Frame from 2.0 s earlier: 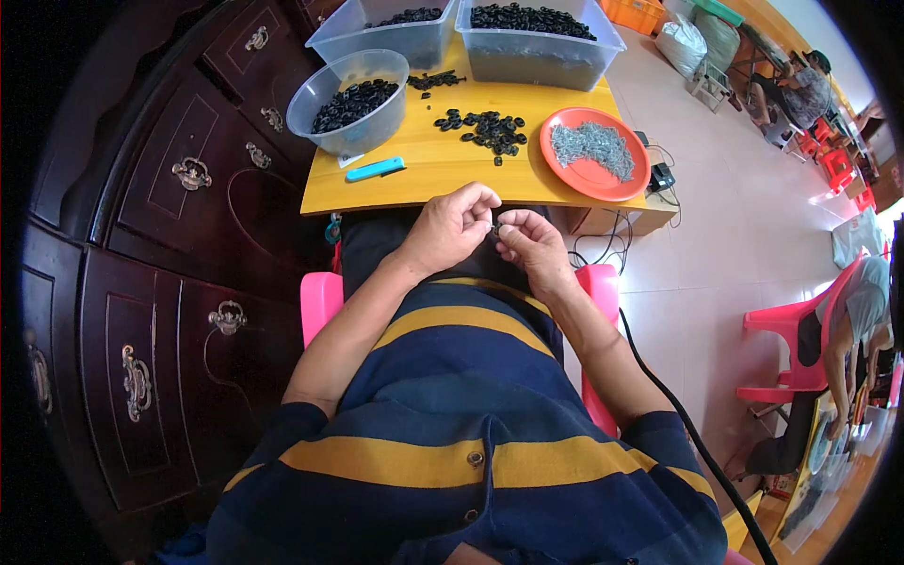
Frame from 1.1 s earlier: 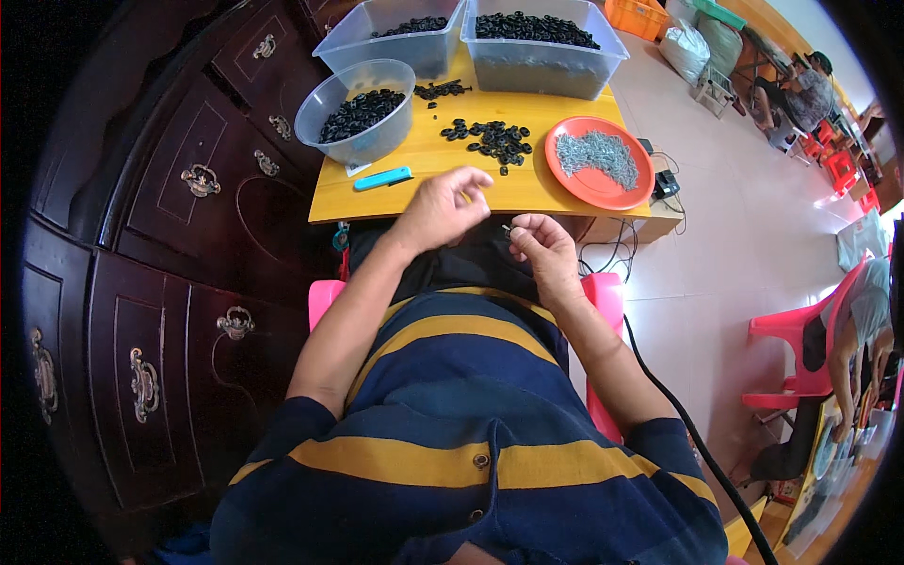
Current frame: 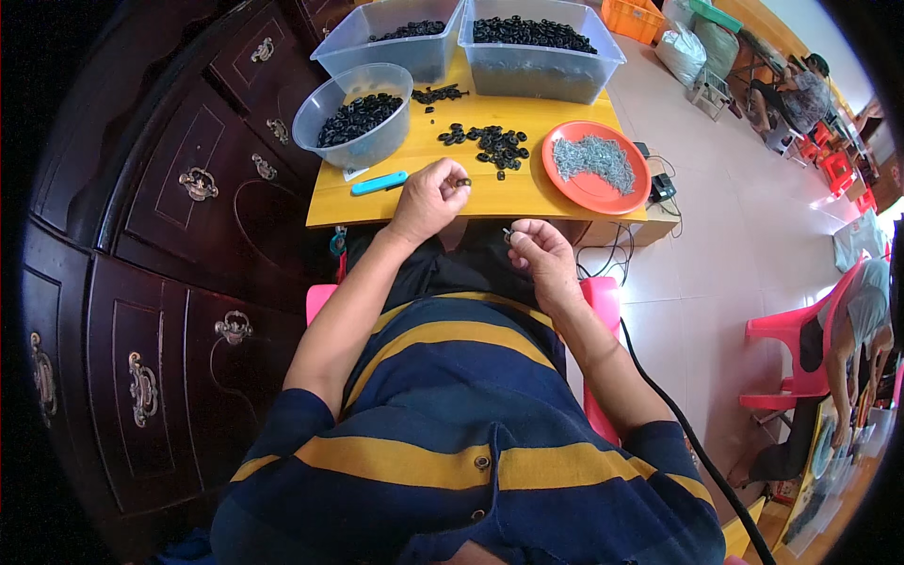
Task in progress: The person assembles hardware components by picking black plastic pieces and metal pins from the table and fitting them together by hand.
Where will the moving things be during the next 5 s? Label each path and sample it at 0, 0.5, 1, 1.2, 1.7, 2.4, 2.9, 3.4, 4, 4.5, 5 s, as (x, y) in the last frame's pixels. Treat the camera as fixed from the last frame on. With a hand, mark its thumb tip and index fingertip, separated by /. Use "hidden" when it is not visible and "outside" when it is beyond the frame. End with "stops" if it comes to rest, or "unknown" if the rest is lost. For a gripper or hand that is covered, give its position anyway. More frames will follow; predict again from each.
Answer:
black oval plastic shell: (463, 182) (490, 227) (500, 234) (506, 234) (508, 235) (495, 221) (485, 224) (493, 233) (492, 236) (493, 241) (495, 243)
left hand: (464, 187)/(460, 180) (484, 233)/(491, 225) (493, 238)/(498, 229) (500, 241)/(501, 234) (501, 237)/(504, 232) (499, 229)/(500, 217) (484, 235)/(488, 217) (491, 246)/(498, 225) (490, 247)/(495, 229) (491, 250)/(499, 234) (497, 256)/(506, 230)
right hand: (515, 235)/(515, 228) (518, 231)/(518, 224) (519, 230)/(517, 222) (522, 229)/(521, 222) (524, 230)/(523, 222) (531, 230)/(531, 223) (511, 233)/(508, 227) (511, 238)/(509, 231) (508, 240)/(506, 233) (504, 243)/(502, 240) (503, 239)/(496, 244)

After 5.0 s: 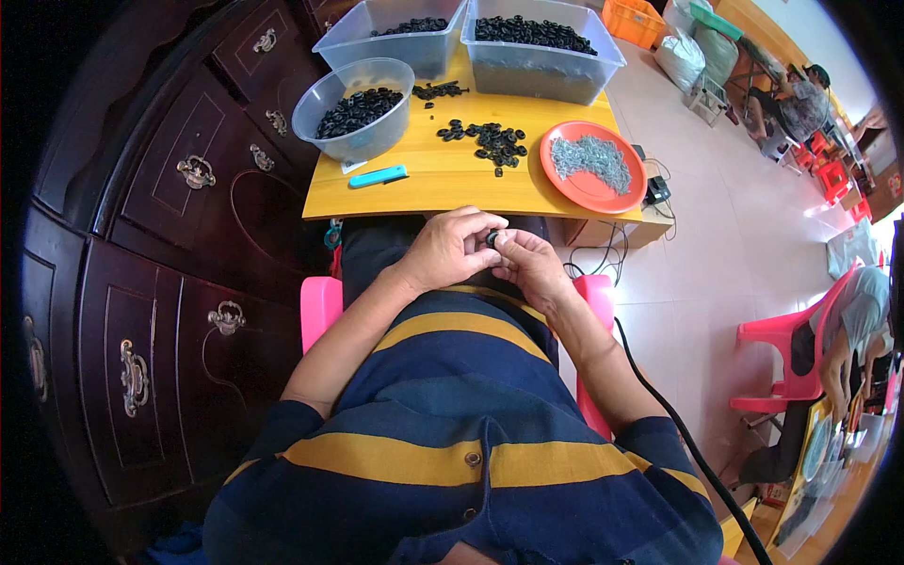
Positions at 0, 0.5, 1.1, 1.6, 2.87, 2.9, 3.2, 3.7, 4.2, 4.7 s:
left hand: (493, 252)/(504, 226) (489, 252)/(497, 235) (487, 256)/(499, 238) (498, 258)/(504, 226) (488, 260)/(492, 242) (488, 260)/(491, 242) (486, 265)/(491, 248) (496, 262)/(495, 230) stops
right hand: (500, 236)/(493, 240) (498, 242)/(492, 246) (496, 245)/(489, 245) (502, 234)/(494, 238) (491, 253)/(499, 248) (491, 253)/(499, 248) (492, 253)/(503, 249) (493, 242)/(508, 245) (503, 237)/(516, 240) (507, 233)/(520, 240)

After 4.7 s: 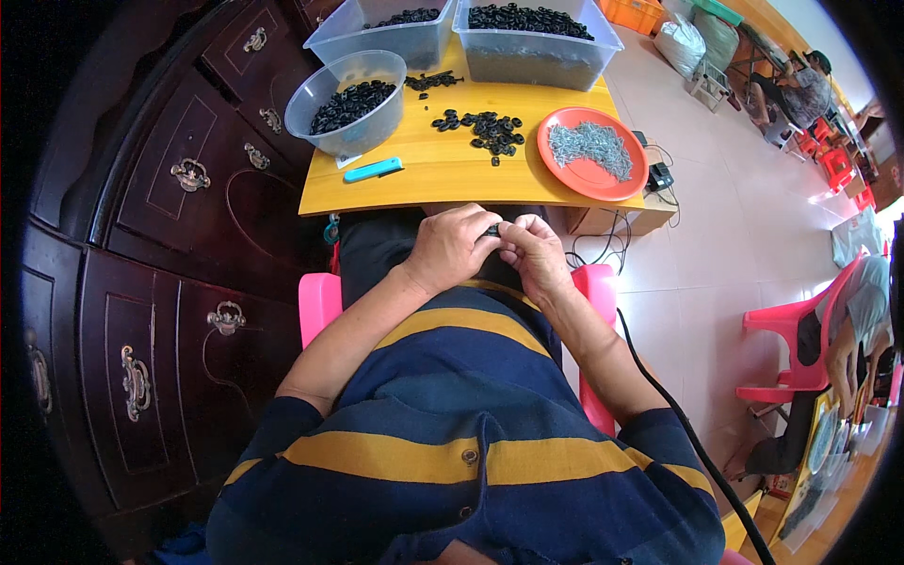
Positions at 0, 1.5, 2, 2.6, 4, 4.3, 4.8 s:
black oval plastic shell: (493, 230) (502, 204) (475, 162) hidden hidden hidden hidden
left hand: (496, 240)/(496, 224) (508, 209)/(511, 188) (473, 165)/(475, 147) (437, 122)/(443, 116) (465, 157)/(473, 134) (479, 167)/(486, 151) (483, 166)/(491, 152)
right hand: (505, 224)/(518, 230) (515, 202)/(528, 207) (484, 162)/(498, 164) (465, 152)/(473, 152) (464, 199)/(472, 197) (467, 202)/(473, 200) (478, 211)/(483, 211)

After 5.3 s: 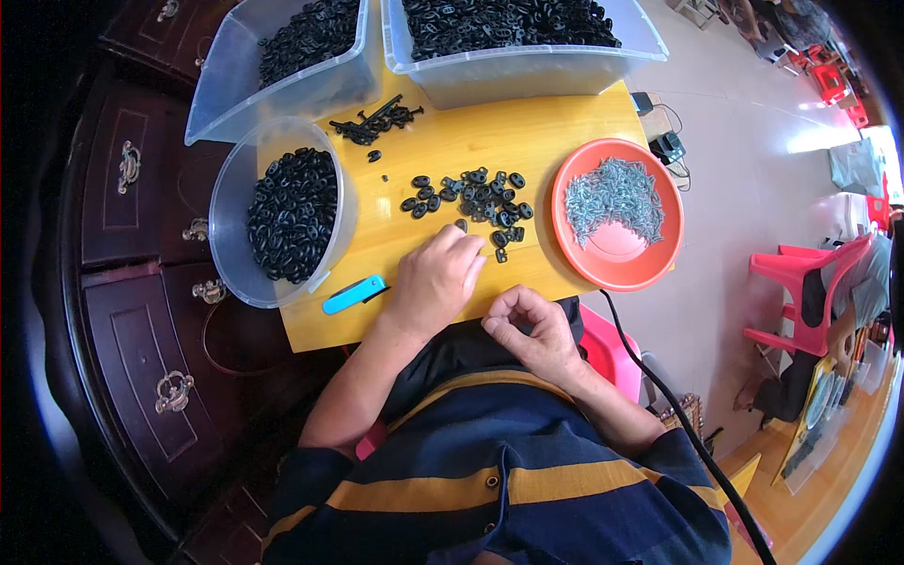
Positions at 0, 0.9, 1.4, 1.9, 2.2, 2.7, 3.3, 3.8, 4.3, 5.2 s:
black plastic insert: hidden (473, 277) hidden hidden hidden hidden hidden hidden hidden (505, 265)
left hand: (481, 259)/(482, 246) (467, 284)/(466, 279) (505, 288)/(509, 286) (550, 238)/(556, 230) (622, 248)/(643, 234) (611, 243)/(629, 233) (614, 249)/(625, 245) (618, 247)/(618, 246) (607, 226)/(611, 220) (480, 266)/(481, 243)
right hand: (489, 324)/(494, 319) (496, 330)/(500, 326) (522, 281)/(507, 284) (511, 307)/(500, 296) (487, 356)/(476, 346) (491, 353)/(481, 340) (493, 350)/(484, 338) (491, 351)/(482, 339) (493, 346)/(483, 333) (511, 268)/(509, 255)

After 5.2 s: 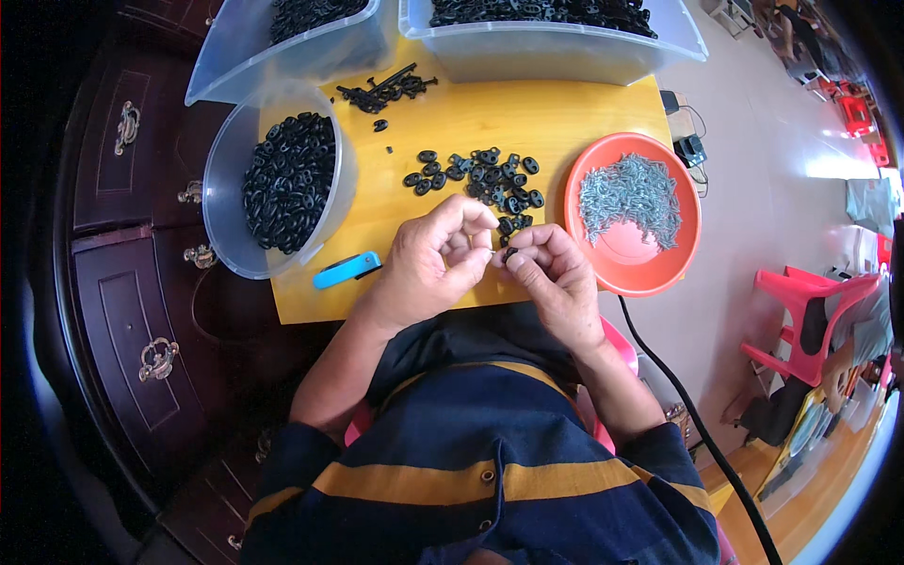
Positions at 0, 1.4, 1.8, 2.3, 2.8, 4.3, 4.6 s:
black oval plastic shell: (464, 208) (464, 208) (464, 208) (464, 208) (461, 210) (464, 230) (476, 246)
left hand: (482, 253)/(485, 228) (478, 261)/(487, 244) (475, 259)/(486, 241) (456, 216)/(453, 195) (460, 218)/(460, 204) (464, 234)/(467, 226) (474, 250)/(477, 232)
right hand: (515, 258)/(514, 244) (497, 268)/(506, 261) (498, 267)/(505, 259) (502, 267)/(503, 253) (501, 268)/(501, 255) (513, 261)/(512, 245) (512, 261)/(511, 245)

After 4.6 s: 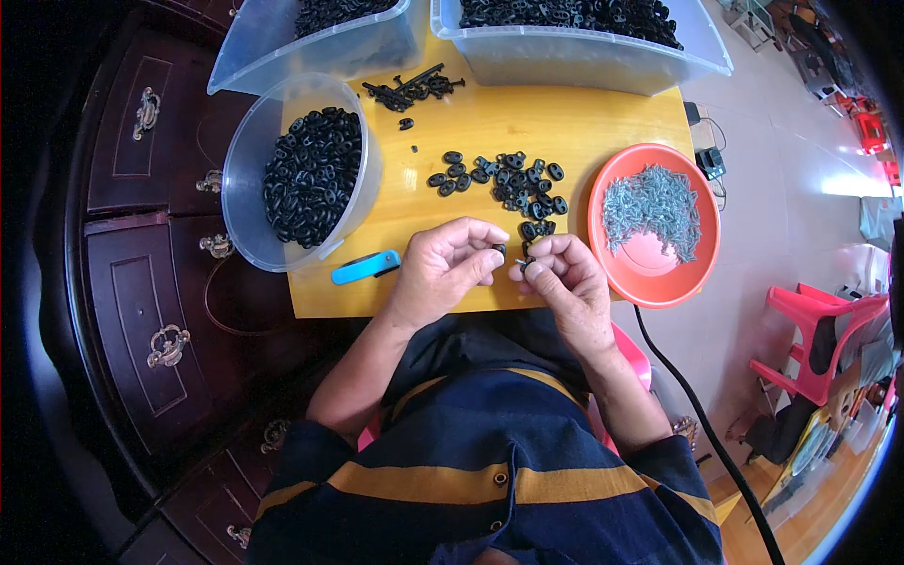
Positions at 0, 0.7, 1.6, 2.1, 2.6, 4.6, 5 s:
black oval plastic shell: (499, 250) (511, 260) (512, 260) (517, 267) (532, 258) stops
left hand: (497, 254)/(500, 236) (506, 269)/(516, 245) (505, 273)/(513, 246) (510, 279)/(524, 255) (533, 279)/(540, 235) (530, 271)/(541, 245) (531, 275)/(541, 237)
right hand: (533, 267)/(534, 251) (536, 268)/(536, 252) (534, 267)/(535, 251) (528, 271)/(525, 259) (542, 260)/(532, 255) (550, 250)/(534, 259) (550, 249)/(534, 259)

